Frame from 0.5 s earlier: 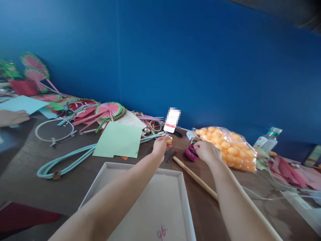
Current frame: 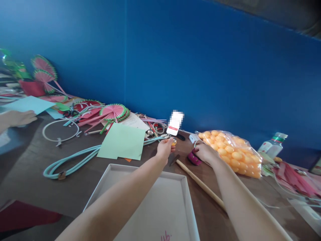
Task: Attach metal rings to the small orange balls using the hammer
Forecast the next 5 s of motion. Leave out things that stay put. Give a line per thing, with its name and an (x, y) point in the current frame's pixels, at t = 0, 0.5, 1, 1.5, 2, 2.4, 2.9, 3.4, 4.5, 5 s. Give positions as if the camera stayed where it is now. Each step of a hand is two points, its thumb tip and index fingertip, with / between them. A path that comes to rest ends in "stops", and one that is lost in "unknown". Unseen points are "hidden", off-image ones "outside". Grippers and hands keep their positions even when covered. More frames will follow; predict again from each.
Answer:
small orange ball with metal cap: (173, 143) (173, 143) (175, 143) (178, 145) (180, 146) (183, 148) stops
left hand: (173, 137)/(173, 141) (174, 137)/(174, 141) (175, 137)/(174, 141) (178, 139)/(178, 144) (179, 140)/(180, 144) (182, 143)/(185, 147) (184, 144)/(186, 148) stops

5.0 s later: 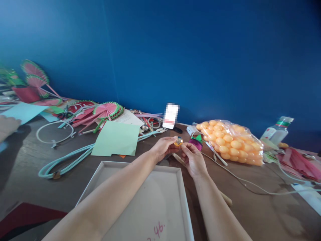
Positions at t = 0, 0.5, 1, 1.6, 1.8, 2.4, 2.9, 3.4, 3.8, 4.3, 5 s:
small orange ball with metal cap: (179, 142) (179, 142) (178, 142) (178, 142) (179, 142) (180, 142) (180, 143) (178, 141) (180, 143) (171, 132) (155, 138)
left hand: (178, 137)/(180, 140) (178, 137)/(181, 140) (178, 137)/(181, 140) (178, 137)/(181, 141) (178, 138)/(181, 141) (180, 138)/(181, 141) (180, 137)/(183, 142) (177, 136)/(181, 141) (180, 137)/(182, 142) (171, 126)/(172, 131) (155, 133)/(155, 137)
right hand: (183, 145)/(183, 146) (183, 145)/(183, 146) (183, 145)/(183, 146) (183, 145)/(183, 147) (182, 145)/(182, 147) (182, 145)/(183, 147) (182, 145)/(184, 148) (184, 144)/(183, 147) (183, 145)/(184, 148) (172, 152)/(170, 154) (155, 163)/(151, 161)

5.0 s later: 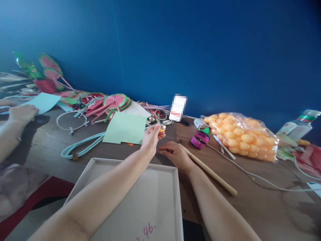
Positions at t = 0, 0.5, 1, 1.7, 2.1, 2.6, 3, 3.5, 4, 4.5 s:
wooden-handled hammer: (202, 165) (202, 165) (202, 165) (202, 165) (200, 160) (199, 144) (195, 144) stops
small orange ball with metal cap: (162, 129) (163, 130) (163, 129) (165, 128) (174, 126) stops
left hand: (162, 123)/(162, 127) (162, 123)/(162, 127) (162, 123)/(161, 127) (165, 122)/(164, 126) (175, 120)/(174, 125) (169, 123)/(172, 127) stops
right hand: (161, 152)/(157, 150) (156, 156)/(154, 154) (156, 157)/(154, 156) (183, 138)/(181, 137) (190, 157)/(192, 153) (195, 139)/(194, 143) (191, 140)/(190, 139) stops

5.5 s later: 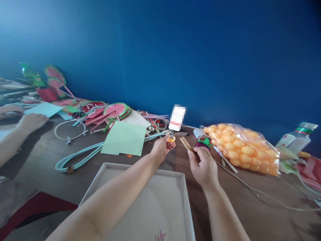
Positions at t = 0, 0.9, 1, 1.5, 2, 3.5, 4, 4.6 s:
wooden-handled hammer: (195, 157) (195, 158) (195, 158) (202, 165) (206, 172) (199, 165) stops
small orange ball with metal cap: (171, 138) (171, 137) (170, 137) (165, 133) (158, 128) (175, 138) (180, 143) (180, 143)
left hand: (168, 134)/(171, 137) (169, 133)/(171, 136) (169, 133)/(171, 136) (162, 128)/(164, 131) (155, 125)/(157, 128) (173, 133)/(176, 137) (178, 138)/(180, 141) (179, 139)/(180, 142)
right hand: (191, 153)/(191, 151) (192, 152)/(192, 151) (192, 152)/(192, 151) (192, 154)/(192, 154) (190, 160)/(192, 159) (185, 145)/(185, 147) (191, 146)/(191, 143) (193, 146)/(191, 145)

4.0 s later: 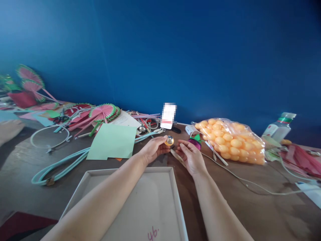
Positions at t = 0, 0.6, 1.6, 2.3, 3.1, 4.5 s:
left hand: (167, 136)/(170, 139) (168, 137)/(170, 140) (169, 138)/(172, 137) (170, 140)/(174, 139) (172, 140)/(175, 139) (172, 142)/(176, 140)
right hand: (181, 144)/(181, 141) (182, 144)/(181, 142) (182, 145)/(182, 143) (178, 146)/(177, 146) (178, 146)/(178, 148) (179, 147)/(179, 150)

